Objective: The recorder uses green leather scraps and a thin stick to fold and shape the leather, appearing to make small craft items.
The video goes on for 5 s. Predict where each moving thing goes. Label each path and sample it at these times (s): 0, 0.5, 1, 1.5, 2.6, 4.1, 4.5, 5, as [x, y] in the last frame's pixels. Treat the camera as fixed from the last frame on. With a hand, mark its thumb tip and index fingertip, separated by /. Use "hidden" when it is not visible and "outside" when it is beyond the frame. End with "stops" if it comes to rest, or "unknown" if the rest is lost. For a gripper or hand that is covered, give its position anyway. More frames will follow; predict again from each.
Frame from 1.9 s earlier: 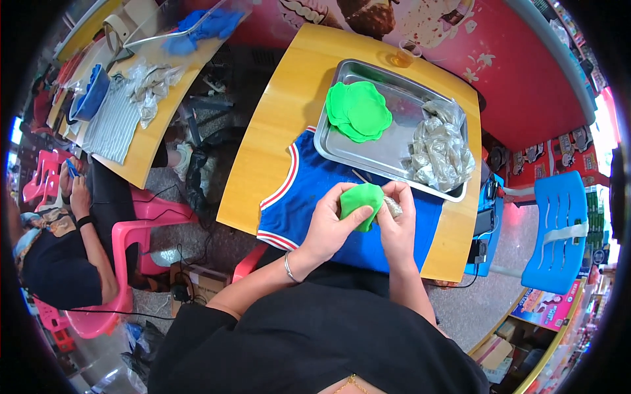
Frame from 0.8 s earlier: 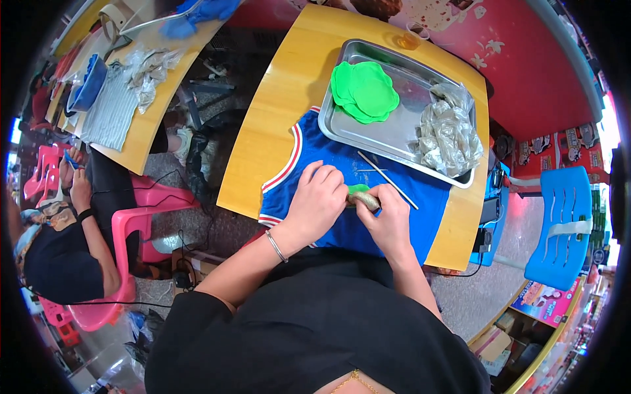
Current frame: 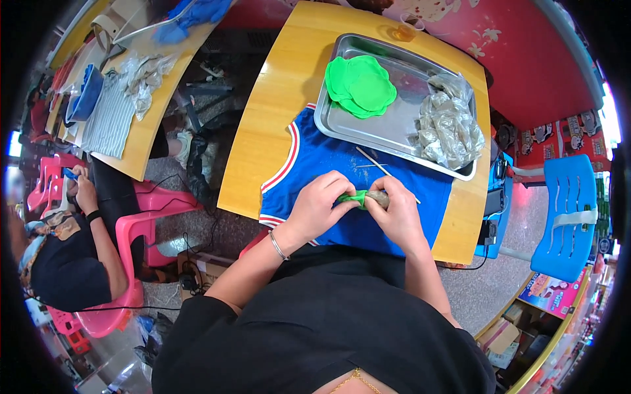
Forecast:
green leather pouch: [356, 199] [358, 198] [359, 204] [359, 190] [352, 199] [361, 191] [359, 190] [346, 182]
left hand: [356, 203]/[352, 193] [353, 195]/[354, 191] [366, 186]/[367, 186] [365, 181]/[366, 183] [366, 184]/[366, 185] [366, 188]/[365, 182] [364, 191]/[363, 179] [345, 174]/[352, 168]
right hand: [373, 198]/[380, 189] [375, 198]/[381, 190] [379, 199]/[384, 189] [392, 184]/[396, 173] [370, 195]/[375, 186] [373, 183]/[376, 175] [373, 180]/[378, 176] [360, 200]/[372, 181]

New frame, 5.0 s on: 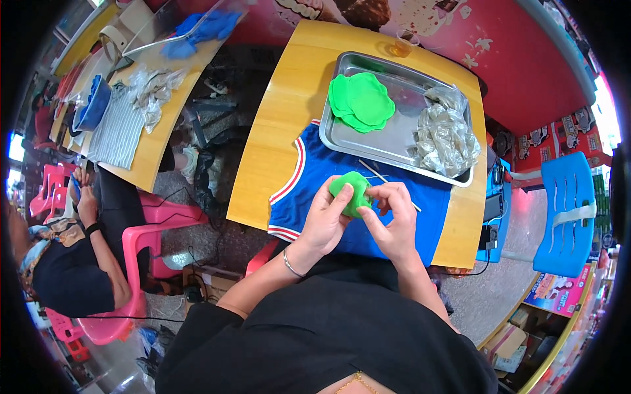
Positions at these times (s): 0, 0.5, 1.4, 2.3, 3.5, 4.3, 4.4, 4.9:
green leather pouch: [351, 192] [354, 194] [358, 192] [357, 196] [368, 192] [373, 197] [413, 218] [488, 265]
left hand: [349, 184]/[356, 178] [357, 187]/[359, 181] [361, 187]/[360, 176] [363, 191]/[361, 183] [325, 171]/[373, 170] [372, 200]/[372, 181] [358, 190]/[376, 179] [352, 192]/[361, 195]
right hand: [364, 209]/[375, 190] [363, 211]/[372, 198] [360, 208]/[374, 192] [367, 207]/[376, 199] [390, 177]/[395, 194] [389, 188]/[398, 197] [403, 188]/[408, 205] [493, 262]/[492, 275]

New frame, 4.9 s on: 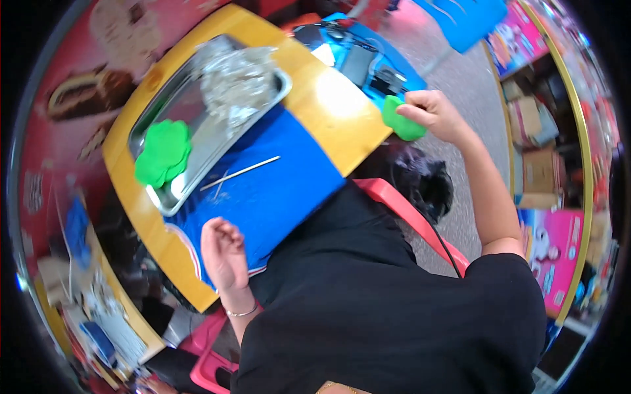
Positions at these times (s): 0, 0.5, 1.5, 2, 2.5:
green leather pouch: [402, 118] [437, 198] hidden hidden hidden
left hand: [211, 227]/[221, 218] [217, 215]/[227, 211] [221, 218]/[231, 215] [226, 217]/[235, 213] [233, 211]/[241, 210]
right hand: [401, 110]/[419, 120] [438, 190]/[442, 194] [400, 196]/[401, 193] [399, 212]/[399, 213] [447, 200]/[451, 205]

